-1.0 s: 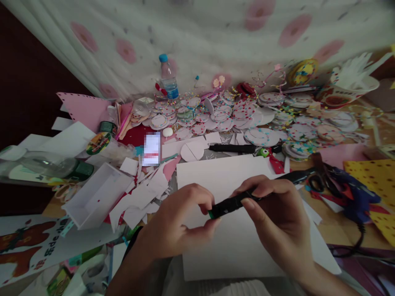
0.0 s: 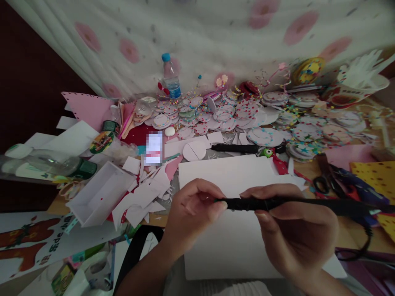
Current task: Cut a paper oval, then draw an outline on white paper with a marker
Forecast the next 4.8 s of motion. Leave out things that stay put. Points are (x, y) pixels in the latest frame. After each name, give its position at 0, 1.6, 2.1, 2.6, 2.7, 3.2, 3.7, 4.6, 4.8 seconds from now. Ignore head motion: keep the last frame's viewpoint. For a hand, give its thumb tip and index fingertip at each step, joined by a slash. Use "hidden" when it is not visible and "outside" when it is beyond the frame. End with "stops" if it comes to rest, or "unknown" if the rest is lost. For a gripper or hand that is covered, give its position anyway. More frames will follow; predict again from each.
black marker with green ends: (290, 205) (235, 201) (236, 202) (276, 183) (253, 170) (220, 158) (213, 168) (218, 174) (217, 175)
black marker cap with green top: (235, 204) (219, 217) (220, 218) (323, 206) (289, 177) (240, 157) (228, 174) (235, 181) (234, 181)
left hand: (225, 203)/(221, 200) (164, 143)/(157, 138) (164, 137)/(156, 131) (226, 236)/(210, 230) (225, 233)/(214, 230) (224, 226)/(213, 231) (223, 232)/(214, 233) stops
right hand: (258, 209)/(273, 215) (238, 210)/(226, 197) (238, 211)/(227, 198) (258, 169)/(249, 168) (246, 160)/(234, 158) (203, 156)/(207, 156) (197, 164)/(196, 160) (198, 169)/(199, 167) (198, 169)/(199, 167)

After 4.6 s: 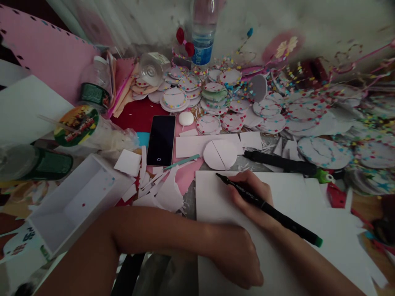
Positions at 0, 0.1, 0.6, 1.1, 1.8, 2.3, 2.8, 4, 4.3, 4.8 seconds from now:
black marker with green ends: (267, 208) (265, 208) (255, 208) (251, 208) (264, 204) (269, 198) (259, 201) (256, 203) (258, 202) (277, 188)
black marker cap with green top: (310, 237) (308, 237) (294, 237) (293, 230) (308, 206) (316, 221) (300, 225) (298, 209) (301, 205) (323, 180)
left hand: (251, 276)/(239, 273) (250, 274)/(238, 272) (251, 274)/(237, 272) (251, 265)/(239, 263) (248, 272)/(237, 271) (248, 273)/(237, 270) (250, 274)/(238, 271) (248, 274)/(239, 273) (248, 275)/(239, 273) (248, 279)/(239, 271)
right hand: (229, 187)/(231, 184) (228, 187)/(231, 184) (225, 189)/(223, 185) (220, 197)/(217, 191) (229, 203)/(230, 205) (232, 181)/(233, 181) (224, 186)/(224, 183) (222, 201)/(222, 200) (225, 202)/(224, 203) (241, 188)/(243, 195)

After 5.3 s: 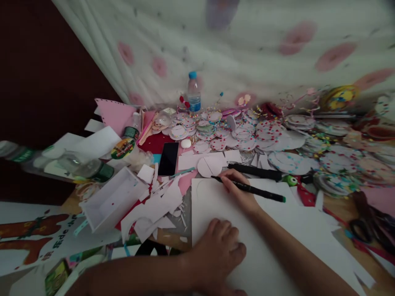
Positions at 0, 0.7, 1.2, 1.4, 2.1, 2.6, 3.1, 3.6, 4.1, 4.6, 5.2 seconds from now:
black marker with green ends: (248, 188) (237, 182) (233, 181) (233, 182) (238, 180) (237, 179) (239, 179) (237, 181) (243, 185) (249, 193) (251, 201)
black marker cap with green top: (278, 197) (258, 183) (256, 182) (256, 183) (261, 180) (259, 178) (263, 180) (261, 181) (268, 186) (276, 195) (280, 204)
left hand: outside/(242, 246) (252, 282)/(247, 237) (253, 280)/(246, 235) (253, 279)/(246, 235) (253, 278)/(245, 234) (254, 278)/(245, 234) (250, 275)/(245, 234) stops
right hand: (223, 177)/(222, 179) (212, 178)/(219, 181) (212, 178)/(219, 181) (212, 179)/(217, 181) (215, 176)/(221, 179) (215, 178)/(221, 180) (216, 176)/(222, 179) (214, 178)/(222, 180) (218, 181)/(227, 184) (223, 187)/(231, 191) (224, 195)/(232, 198)

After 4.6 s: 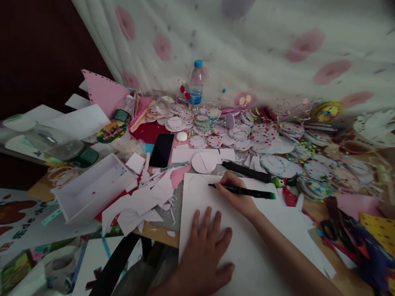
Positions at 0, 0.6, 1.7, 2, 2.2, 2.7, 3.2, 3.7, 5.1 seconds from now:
black marker with green ends: (241, 191) (243, 199) (235, 198) (233, 197) (235, 194) (224, 194) (224, 194) (229, 189) (233, 189)
black marker cap with green top: (268, 195) (270, 204) (261, 199) (259, 196) (264, 195) (250, 195) (247, 191) (252, 183) (258, 188)
right hand: (217, 183)/(224, 188) (217, 191)/(224, 195) (209, 194)/(217, 197) (208, 195)/(215, 196) (209, 189)/(218, 194) (199, 189)/(208, 194) (200, 194)/(208, 196) (206, 193)/(215, 194) (212, 192)/(212, 191)

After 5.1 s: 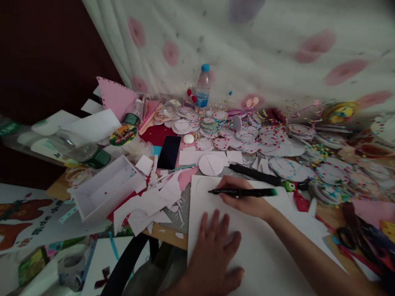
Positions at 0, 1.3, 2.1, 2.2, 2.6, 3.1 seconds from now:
black marker with green ends: (243, 192) outside (326, 268) (319, 264) (277, 243) (265, 256)
black marker cap with green top: (269, 192) (263, 259) (255, 250) (251, 242) (235, 232) (234, 243)
left hand: (245, 274)/(241, 236) (289, 286)/(275, 266) (304, 290)/(288, 263) (295, 275)/(283, 256) (260, 249)/(251, 236) (253, 265)/(235, 258)
right hand: (221, 195)/(221, 193) (373, 279)/(341, 284) (306, 239)/(319, 285) (309, 243)/(307, 281) (290, 284)/(285, 255) (280, 272)/(274, 268)

